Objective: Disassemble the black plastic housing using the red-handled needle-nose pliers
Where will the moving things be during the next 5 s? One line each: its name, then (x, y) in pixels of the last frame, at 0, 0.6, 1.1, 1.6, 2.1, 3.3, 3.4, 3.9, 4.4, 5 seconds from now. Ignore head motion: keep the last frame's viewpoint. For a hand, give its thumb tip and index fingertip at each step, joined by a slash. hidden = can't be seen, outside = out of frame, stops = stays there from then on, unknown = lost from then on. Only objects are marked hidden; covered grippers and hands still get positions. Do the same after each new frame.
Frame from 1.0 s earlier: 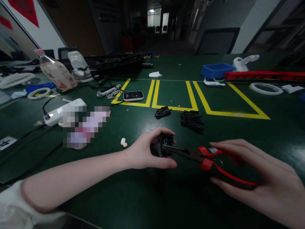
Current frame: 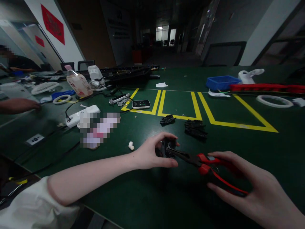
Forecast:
red-handled needle-nose pliers: (204, 164) (198, 159) (203, 155) (198, 159) (198, 159) (200, 160) (199, 160) (200, 163) (207, 160) (198, 165)
left hand: (178, 167)/(177, 139) (176, 168)/(173, 138) (175, 165)/(172, 138) (176, 168)/(173, 139) (174, 166)/(173, 139) (178, 171)/(176, 143) (178, 171)/(176, 143) (179, 172)/(177, 144) (176, 167)/(176, 140) (173, 174)/(175, 141)
right hand: (207, 181)/(207, 156) (203, 171)/(197, 149) (205, 168)/(200, 148) (203, 174)/(196, 149) (202, 173)/(194, 150) (204, 174)/(198, 150) (205, 175)/(198, 151) (206, 177)/(199, 151) (208, 174)/(202, 151) (200, 180)/(194, 156)

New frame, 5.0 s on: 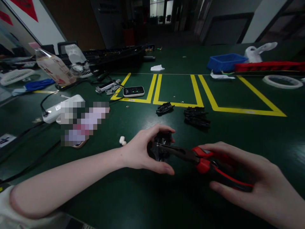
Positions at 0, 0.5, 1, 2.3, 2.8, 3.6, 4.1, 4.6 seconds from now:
red-handled needle-nose pliers: (203, 160) (205, 161) (206, 161) (206, 164) (210, 161) (207, 162) (213, 158) (207, 161)
left hand: (172, 175)/(175, 133) (173, 175)/(174, 133) (174, 172)/(174, 132) (176, 176)/(174, 137) (176, 175)/(176, 136) (177, 174)/(175, 136) (177, 170)/(175, 134) (176, 171)/(176, 135)
right hand: (204, 179)/(197, 149) (207, 180)/(199, 150) (211, 178)/(201, 151) (209, 181)/(200, 152) (212, 176)/(205, 147) (212, 181)/(203, 151) (217, 174)/(210, 146) (214, 179)/(205, 148)

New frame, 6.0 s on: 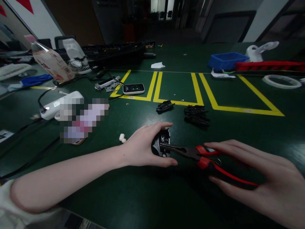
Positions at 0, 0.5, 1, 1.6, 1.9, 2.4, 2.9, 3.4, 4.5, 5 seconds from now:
black plastic housing: (162, 143) (161, 143) (161, 150) (159, 151) (157, 152) (157, 143) (157, 145) (157, 145) (158, 140) (159, 139)
red-handled needle-nose pliers: (203, 157) (204, 155) (200, 156) (197, 157) (197, 158) (195, 155) (196, 155) stops
left hand: (178, 166)/(173, 127) (178, 163)/(173, 133) (168, 175)/(181, 138) (159, 168)/(178, 146) (161, 170)/(177, 148) (170, 162)/(173, 135) (170, 165)/(174, 139) (170, 163)/(174, 141) (174, 163)/(172, 129) (177, 166)/(174, 130)
right hand: (210, 174)/(202, 146) (209, 172)/(202, 147) (205, 172)/(198, 147) (201, 170)/(196, 146) (200, 171)/(195, 145) (199, 174)/(192, 146) (197, 170)/(195, 146) (200, 175)/(196, 146) (199, 175)/(197, 145) (201, 172)/(198, 144)

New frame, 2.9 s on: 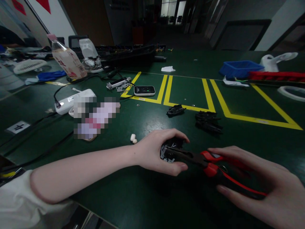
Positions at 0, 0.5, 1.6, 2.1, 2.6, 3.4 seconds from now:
black plastic housing: (171, 149) (170, 149) (172, 145) (173, 144) (173, 150) (178, 151)
red-handled needle-nose pliers: (210, 163) (211, 165) (211, 164) (211, 163) (213, 164) (242, 153)
left hand: (186, 171)/(189, 145) (186, 169)/(188, 147) (191, 169)/(187, 135) (193, 172)/(188, 136) (188, 172)/(190, 148) (187, 172)/(201, 143)
right hand: (213, 179)/(209, 154) (215, 184)/(212, 154) (215, 184)/(212, 153) (214, 181)/(213, 153) (215, 181)/(212, 154) (238, 170)/(240, 142)

